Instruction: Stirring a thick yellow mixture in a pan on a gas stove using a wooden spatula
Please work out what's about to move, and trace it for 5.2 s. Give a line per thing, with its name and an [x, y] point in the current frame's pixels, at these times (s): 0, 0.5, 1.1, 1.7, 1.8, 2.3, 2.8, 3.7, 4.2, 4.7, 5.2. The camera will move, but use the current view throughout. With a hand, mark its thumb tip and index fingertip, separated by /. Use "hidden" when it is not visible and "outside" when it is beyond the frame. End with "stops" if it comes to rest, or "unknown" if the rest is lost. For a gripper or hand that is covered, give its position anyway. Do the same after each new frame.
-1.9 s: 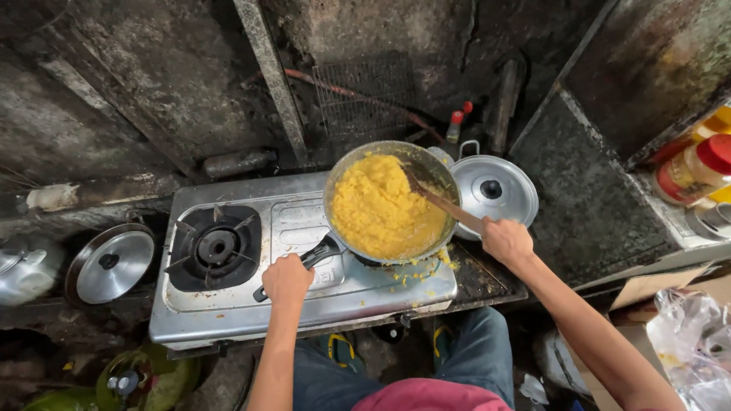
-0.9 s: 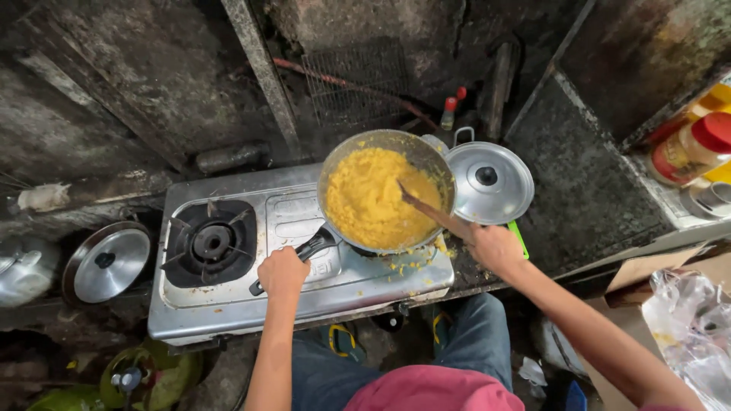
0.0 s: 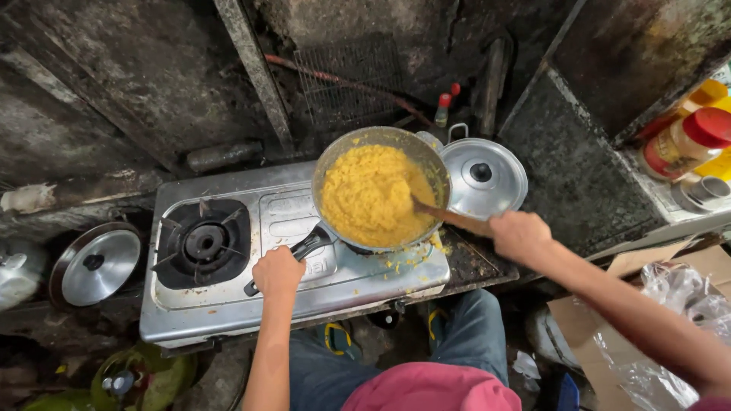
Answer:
wooden spatula: [450, 217] [415, 234] [405, 221] [416, 207] [435, 196] [446, 228] [409, 239] [402, 219] [407, 210] [462, 182] [442, 234]
right hand: [503, 234]/[504, 234] [446, 259]/[451, 254] [426, 260]/[431, 271] [449, 259]/[456, 262] [476, 250]/[487, 247] [501, 239]/[501, 237] [436, 265]/[443, 264] [421, 261]/[416, 279] [436, 267]/[436, 276] [524, 193]/[524, 181] [491, 246]/[497, 243]

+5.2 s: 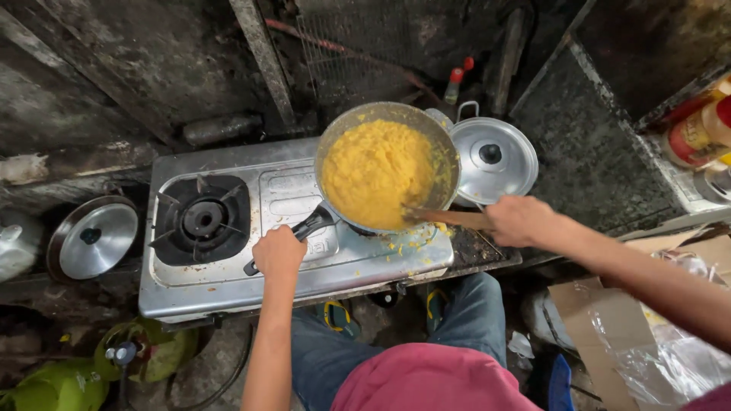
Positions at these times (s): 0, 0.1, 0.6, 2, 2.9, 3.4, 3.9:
wooden spatula: [448, 217] [439, 218] [413, 219] [478, 184] [402, 216] [414, 191] [477, 191]
right hand: [498, 231]/[505, 228] [484, 237]/[491, 236] [438, 252]/[446, 251] [540, 186]/[542, 193] [425, 253]/[436, 255] [449, 250]/[452, 259] [538, 197]/[539, 208]

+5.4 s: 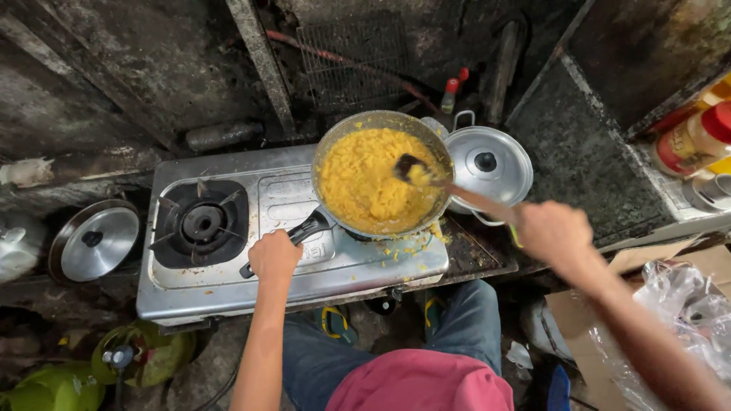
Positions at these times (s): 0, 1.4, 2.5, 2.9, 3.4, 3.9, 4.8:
wooden spatula: [459, 193] [392, 215] [435, 219] [401, 222] [382, 208] [419, 197] [457, 183]
right hand: [526, 226]/[529, 229] [419, 258]/[410, 272] [483, 238]/[488, 235] [423, 251]/[433, 245] [399, 249]/[402, 265] [453, 251]/[459, 251] [499, 207]/[500, 207]

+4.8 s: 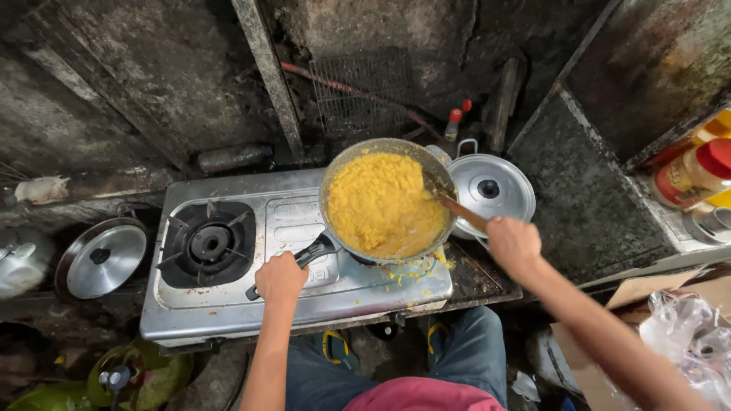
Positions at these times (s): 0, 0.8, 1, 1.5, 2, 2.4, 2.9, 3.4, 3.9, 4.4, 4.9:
wooden spatula: [459, 210] [463, 202] [471, 186] [441, 231] [427, 240] [459, 219] [435, 246] [405, 246] [413, 243] [466, 214] [472, 222]
right hand: [500, 234]/[501, 235] [530, 245]/[527, 237] [535, 210]/[533, 205] [482, 263]/[484, 260] [454, 286]/[459, 271] [514, 248]/[510, 240] [479, 274]/[481, 273] [416, 286]/[424, 280] [441, 296]/[446, 304] [534, 224]/[536, 226] [526, 225]/[529, 228]

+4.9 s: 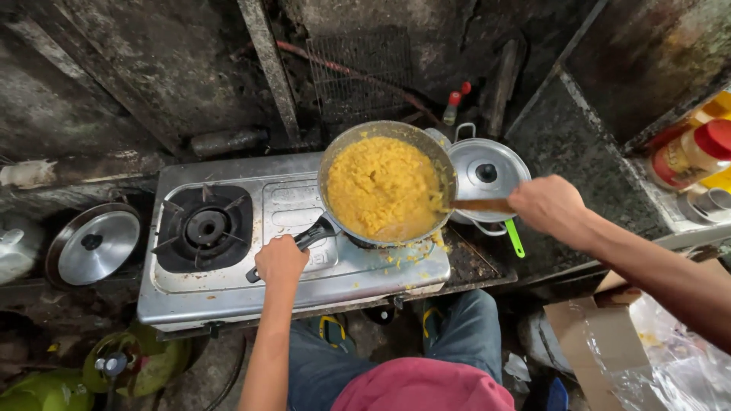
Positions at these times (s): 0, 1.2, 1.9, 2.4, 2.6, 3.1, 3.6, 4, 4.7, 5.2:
wooden spatula: [473, 204] [421, 205] [454, 197] [455, 225] [426, 232] [402, 234] [410, 216] [429, 216] [466, 180] [462, 184]
right hand: [526, 207]/[530, 209] [432, 263]/[430, 279] [507, 242]/[520, 246] [502, 249]/[502, 251] [469, 259]/[470, 255] [422, 272]/[425, 264] [427, 265]/[427, 280] [462, 260]/[470, 258] [513, 198]/[517, 197] [528, 199]/[527, 202]

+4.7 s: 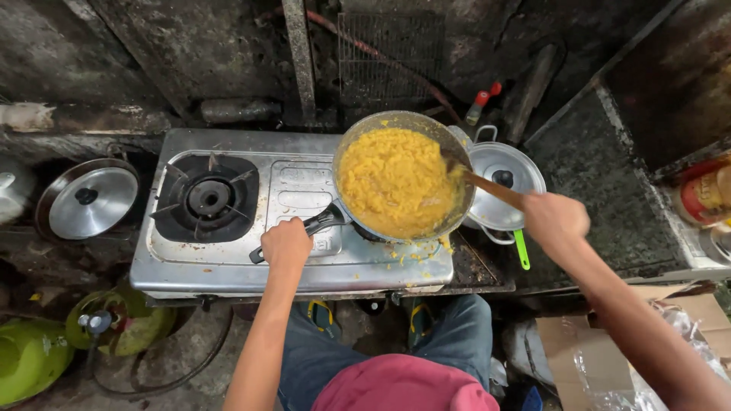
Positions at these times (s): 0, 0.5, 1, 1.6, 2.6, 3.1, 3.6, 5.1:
wooden spatula: [487, 185] [482, 189] [497, 182] [423, 232] [482, 191] [487, 206] [486, 150] [414, 209]
right hand: [533, 211]/[536, 210] [548, 214]/[547, 217] [565, 193]/[564, 199] [450, 277]/[456, 281] [529, 247]/[540, 241] [563, 212]/[556, 233] [554, 165]/[557, 170] [436, 262]/[437, 265]

